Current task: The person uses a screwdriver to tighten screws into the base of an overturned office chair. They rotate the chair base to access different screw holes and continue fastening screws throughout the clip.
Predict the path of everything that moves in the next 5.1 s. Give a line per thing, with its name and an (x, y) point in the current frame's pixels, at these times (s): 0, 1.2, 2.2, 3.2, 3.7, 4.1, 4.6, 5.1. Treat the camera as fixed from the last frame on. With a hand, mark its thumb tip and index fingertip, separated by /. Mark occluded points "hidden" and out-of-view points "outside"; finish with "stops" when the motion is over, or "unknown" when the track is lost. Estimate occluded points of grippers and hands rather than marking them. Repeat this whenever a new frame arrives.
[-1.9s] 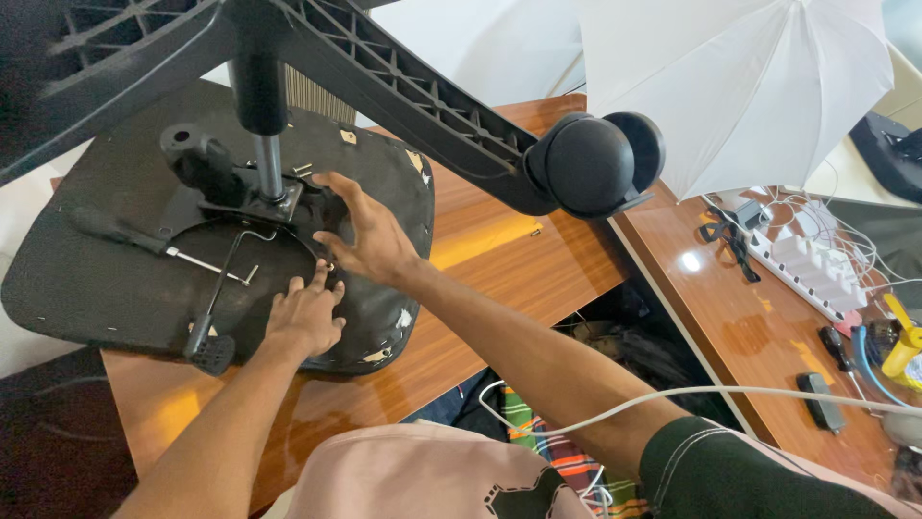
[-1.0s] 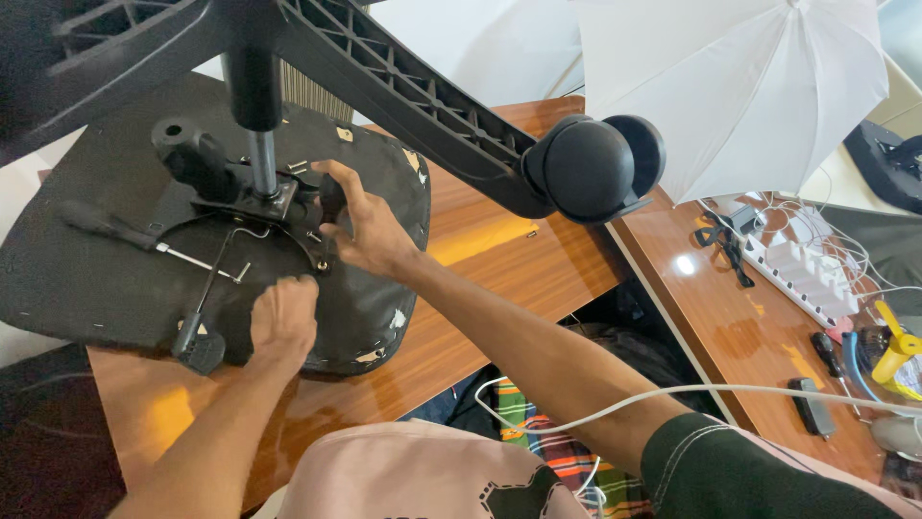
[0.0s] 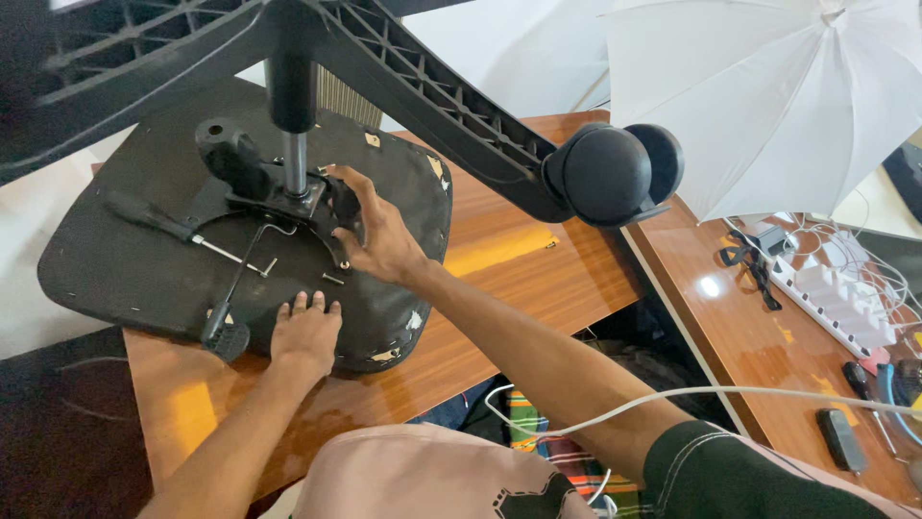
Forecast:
right hand: (334, 234)/(336, 165) (331, 229)/(339, 169) (350, 228)/(353, 159) (344, 233)/(360, 164) (351, 225)/(353, 153) (343, 226)/(346, 151) (333, 233)/(348, 163) (339, 232)/(349, 162)

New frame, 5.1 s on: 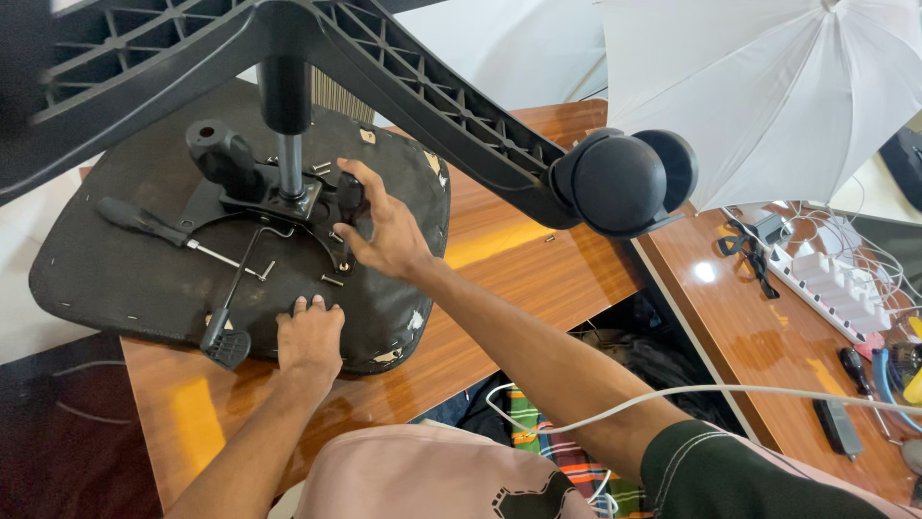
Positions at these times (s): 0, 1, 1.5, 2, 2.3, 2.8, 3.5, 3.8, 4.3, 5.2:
black-handled screwdriver: (349, 205) (350, 208) (354, 211) (372, 197) (369, 200) (361, 201) (346, 216) (357, 214) stops
left hand: (323, 347)/(333, 313) (331, 355)/(333, 315) (326, 341)/(334, 323) (324, 327)/(331, 321) (347, 312)/(336, 282) (367, 225)/(358, 183) (367, 224)/(360, 212) (343, 315)/(326, 272) (347, 353)/(335, 279) (344, 348)/(337, 280)
right hand: (337, 231)/(346, 161) (333, 238)/(349, 166) (328, 231)/(356, 160) (389, 238)/(363, 183) (378, 240)/(352, 202) (376, 275)/(352, 226) (365, 207)/(338, 182) (341, 200)/(352, 172) (337, 201)/(343, 168) (339, 208)/(349, 176)

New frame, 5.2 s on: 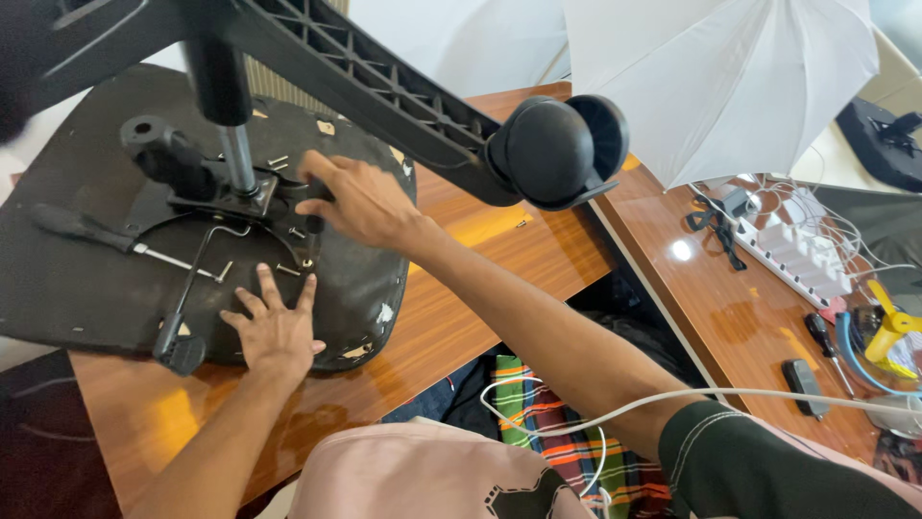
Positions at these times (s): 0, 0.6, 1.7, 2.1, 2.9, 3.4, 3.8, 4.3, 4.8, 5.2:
left hand: (319, 349)/(307, 279) (294, 335)/(310, 299) stops
right hand: (298, 205)/(306, 171) (300, 205)/(307, 183) (288, 215)/(322, 192) (295, 209)/(291, 194) (313, 205)/(332, 182) (321, 218)/(307, 194) (307, 197)/(326, 178) (320, 213)/(311, 200) (305, 200)/(306, 191) (312, 219)/(301, 210)

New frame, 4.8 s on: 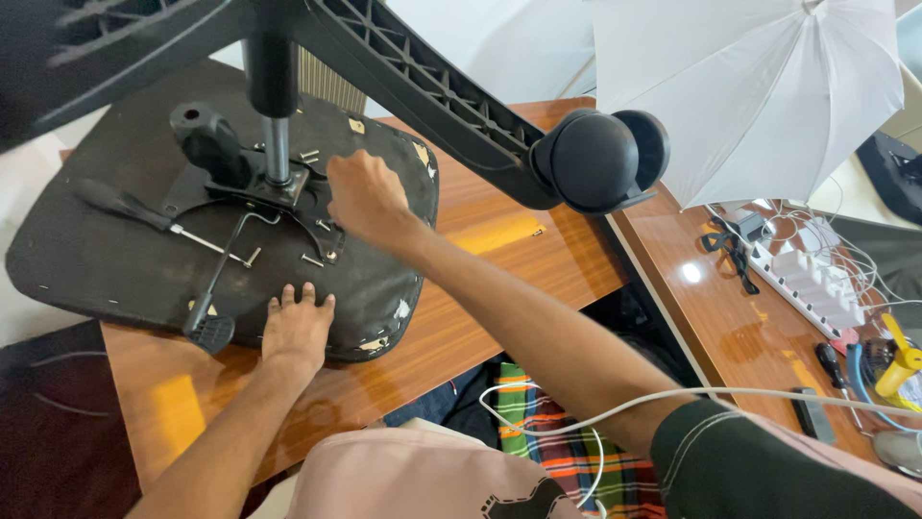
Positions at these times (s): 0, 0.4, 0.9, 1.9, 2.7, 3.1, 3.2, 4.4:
black-handled screwdriver: (346, 216) (339, 210) (344, 214) (411, 272) hidden hidden hidden (446, 243)
silver screw: (331, 255) (330, 255) (330, 254) (204, 254) stops
left hand: (315, 324)/(329, 293) (313, 324)/(327, 295) (312, 326)/(328, 295) (322, 354)/(317, 326) (335, 392)/(330, 369) (344, 399)/(314, 350) (348, 400)/(306, 353) (233, 355)/(209, 343)
right hand: (339, 197)/(340, 190) (345, 217)/(334, 207) (344, 211)/(351, 193) (431, 293)/(441, 296) (440, 182)/(446, 174) (438, 189)/(444, 181) (439, 191)/(445, 183) (444, 267)/(456, 261)

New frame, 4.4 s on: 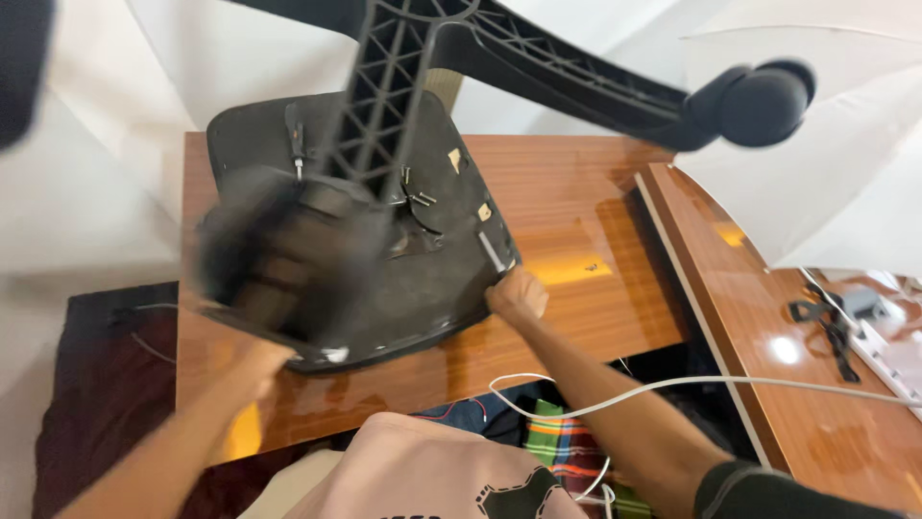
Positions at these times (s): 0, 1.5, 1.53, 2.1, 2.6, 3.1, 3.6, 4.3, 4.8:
black-handled screwdriver: (501, 265) (418, 315) (422, 314) (411, 290) (402, 229) (394, 209) (393, 230) (384, 201) (387, 204)
left hand: (291, 332)/(276, 318) (252, 306)/(224, 298) (254, 307)/(219, 298) (279, 323)/(195, 317) (280, 318)/(192, 321) (279, 311)/(192, 324) (276, 312)/(193, 319) (330, 278)/(332, 240) (325, 286)/(329, 234)
right hand: (495, 289)/(508, 285) (412, 329)/(426, 342) (414, 326)/(426, 334) (418, 307)/(415, 290) (393, 230)/(390, 208) (389, 200)/(389, 176) (391, 232)/(392, 200) (374, 193)/(384, 159) (380, 206)/(392, 173)

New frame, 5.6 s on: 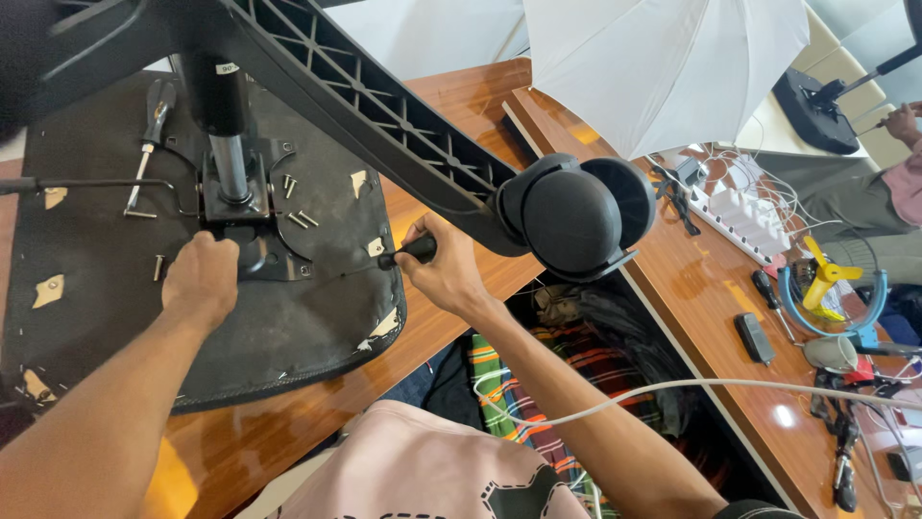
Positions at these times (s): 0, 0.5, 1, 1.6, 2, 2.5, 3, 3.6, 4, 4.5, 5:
black-handled screwdriver: (396, 258) (398, 259) (411, 265) (411, 262) (386, 243) (367, 241) (366, 242) (353, 235) (334, 228) (323, 234) (321, 234)
silver screw: hidden hidden (292, 257) (319, 263) (316, 262) (311, 264) (312, 264) (315, 269) (310, 271) stops
left hand: (219, 272)/(225, 262) (242, 291)/(246, 279) (304, 265)/(300, 257) (307, 260)/(302, 260) (310, 263)/(305, 264) (303, 262)/(304, 265) (305, 265)/(304, 265) (299, 268)/(298, 274) (302, 278)/(302, 272) (296, 272)/(299, 267) (316, 278)/(304, 270)
right hand: (400, 257)/(414, 239) (403, 263)/(414, 248) (418, 278)/(424, 259) (414, 267)/(425, 237) (393, 245)/(400, 225) (369, 242)/(376, 226) (367, 242)/(375, 225) (342, 237)/(351, 205) (328, 228)/(330, 191) (314, 237)/(325, 198) (319, 238)/(318, 201)

